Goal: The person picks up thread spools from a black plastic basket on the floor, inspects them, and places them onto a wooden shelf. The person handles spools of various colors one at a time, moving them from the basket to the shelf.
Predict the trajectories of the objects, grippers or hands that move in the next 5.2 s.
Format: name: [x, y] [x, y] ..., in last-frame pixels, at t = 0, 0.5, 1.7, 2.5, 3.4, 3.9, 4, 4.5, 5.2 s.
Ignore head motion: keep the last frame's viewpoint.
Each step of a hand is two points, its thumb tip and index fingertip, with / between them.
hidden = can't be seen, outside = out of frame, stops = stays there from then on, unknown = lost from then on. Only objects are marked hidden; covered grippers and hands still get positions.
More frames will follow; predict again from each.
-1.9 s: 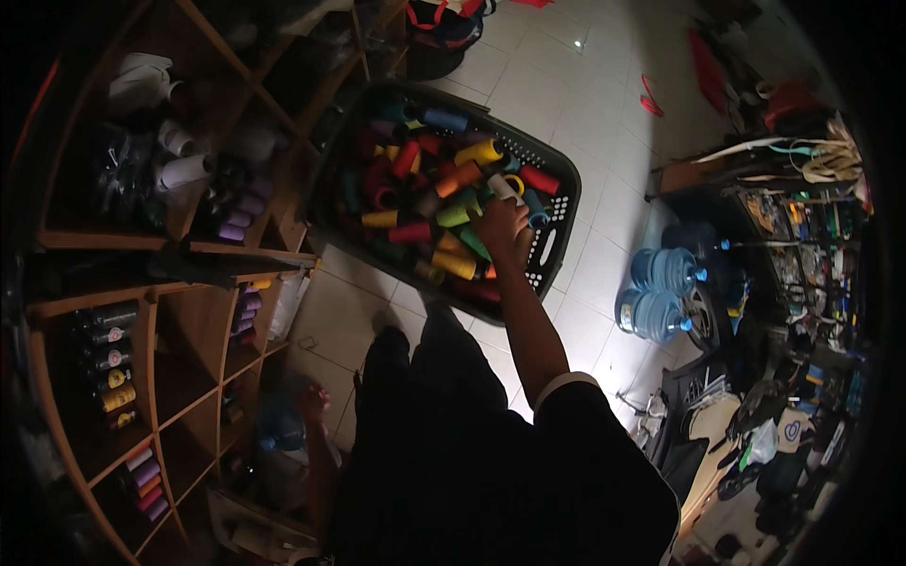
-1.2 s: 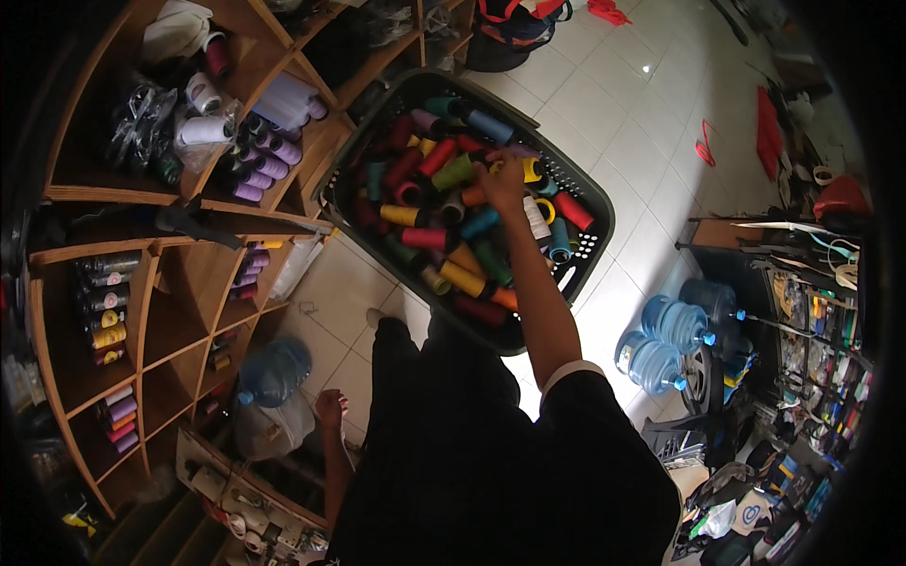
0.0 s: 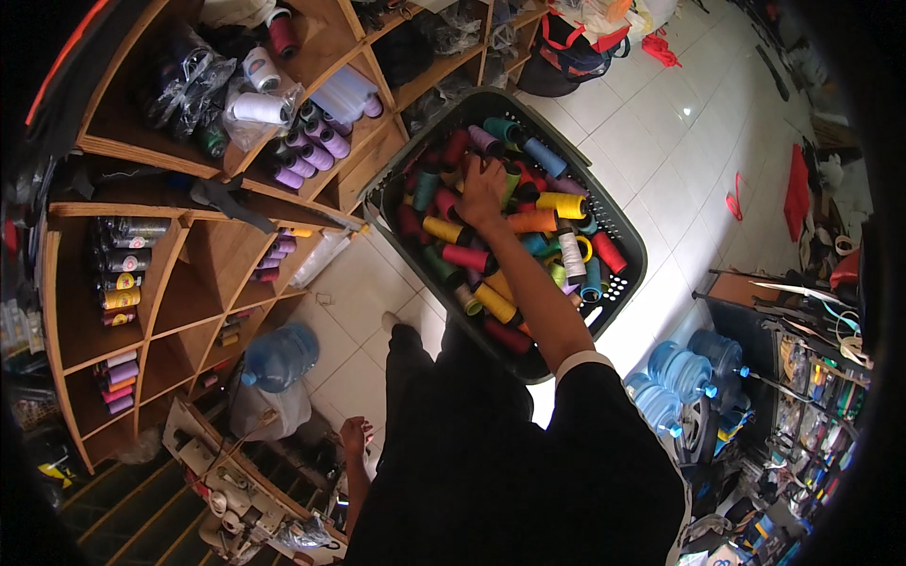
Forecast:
teal thread spool: [425, 190] [430, 198] [335, 295] [321, 287] [367, 266] [365, 263] [366, 264] [351, 264] [350, 277]
left hand: [358, 418]/[362, 419] [338, 353]/[343, 353] [309, 262]/[318, 267] [288, 255]/[305, 252] [402, 306]/[358, 262] [384, 307]/[357, 258] [375, 307]/[354, 258] [319, 303]/[358, 247] [304, 298]/[352, 259]
right hand: [455, 199]/[474, 160] [447, 193]/[455, 182] [419, 315]/[426, 276] [373, 330]/[385, 284] [389, 268]/[398, 259] [439, 242]/[433, 241] [449, 244]/[436, 240] [411, 269]/[407, 248] [385, 298]/[394, 274]

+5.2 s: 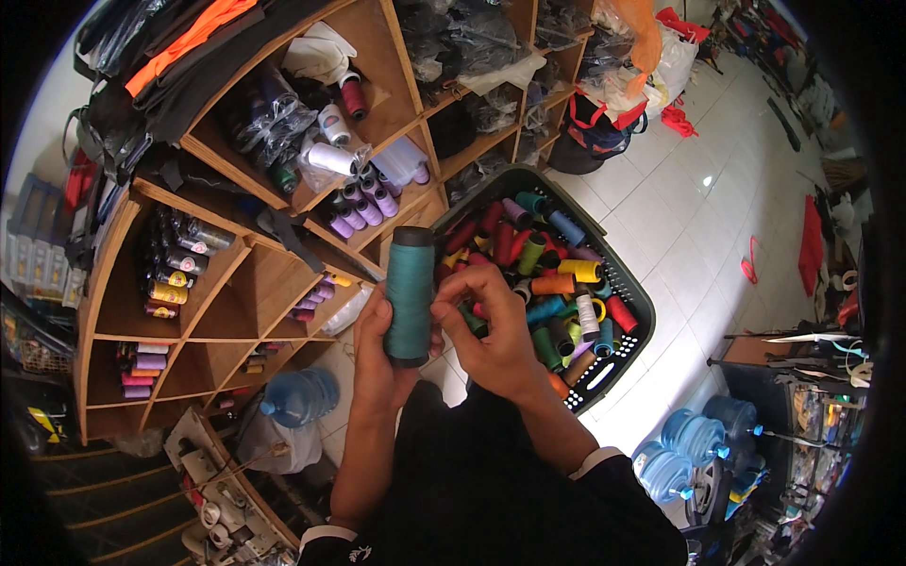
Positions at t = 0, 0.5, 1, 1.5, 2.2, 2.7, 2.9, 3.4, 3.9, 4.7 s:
teal thread spool: [409, 296] [397, 311] [376, 295] [376, 297] [370, 290] [371, 297] [374, 294] [382, 286] [383, 289] [278, 379]
left hand: [377, 301]/[413, 282] [358, 309]/[405, 299] [338, 303]/[384, 285] [347, 319]/[382, 283] [386, 316]/[342, 292] [335, 319]/[376, 285] [339, 313]/[374, 283] [384, 319]/[362, 285] [387, 322]/[369, 288] [276, 410]/[249, 387]
right hand: [438, 310]/[448, 291] [438, 309]/[447, 290] [411, 352]/[403, 299] [432, 324]/[424, 278] [406, 355]/[395, 297] [414, 339]/[411, 281] [412, 344]/[400, 291] [407, 336]/[410, 285] [407, 337]/[407, 287] [293, 405]/[282, 378]

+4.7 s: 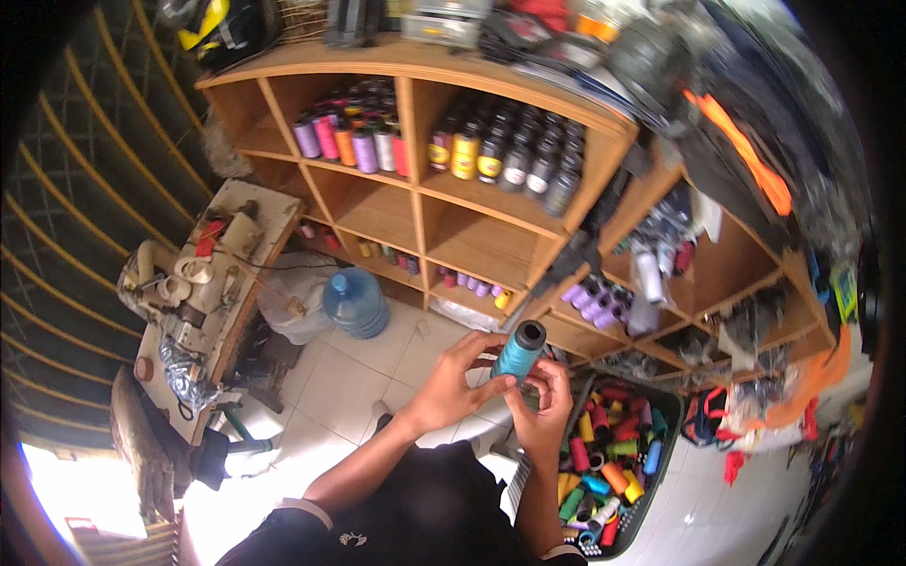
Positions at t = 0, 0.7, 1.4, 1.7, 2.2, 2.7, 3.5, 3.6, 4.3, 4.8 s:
teal thread spool: [517, 355] [287, 254] [265, 149] [301, 121] [328, 114] [331, 116] [328, 121] hidden hidden hidden
left hand: [513, 382]/[511, 339] [276, 271]/[270, 247] [261, 156]/[256, 147] [294, 130]/[293, 119] [315, 125]/[319, 112] [310, 125]/[320, 118] [294, 206]/[296, 206] [313, 243]/[315, 245] [344, 353]/[343, 354] [387, 348]/[386, 348]
right hand: [508, 385]/[531, 364] [287, 276]/[288, 250] [252, 158]/[268, 145] [274, 126]/[303, 124] [288, 115]/[321, 119] [295, 119]/[326, 126] [290, 223]/[302, 217] [301, 261]/[312, 251] [394, 468]/[400, 472] [503, 500]/[506, 502]

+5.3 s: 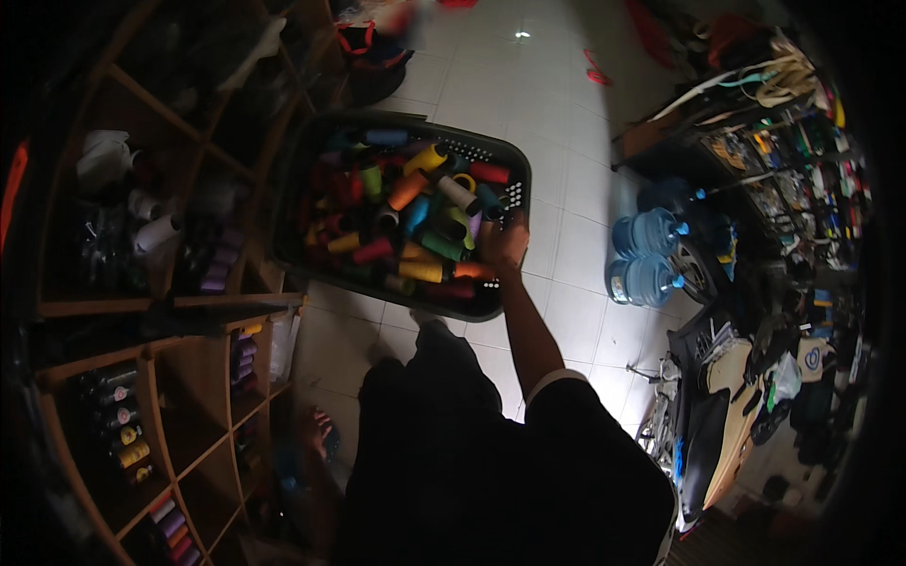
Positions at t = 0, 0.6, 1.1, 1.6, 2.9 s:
blue thread spool: [490, 200] [423, 234] [352, 283] [344, 291] [358, 284]
left hand: [312, 409]/[315, 407] [364, 270]/[393, 264] [329, 274]/[347, 259] [331, 283]/[339, 269] [367, 275]/[343, 258]
right hand: [501, 220]/[507, 216] [456, 242]/[459, 236] [410, 285]/[398, 276] [400, 288]/[393, 283] [426, 290]/[422, 245]

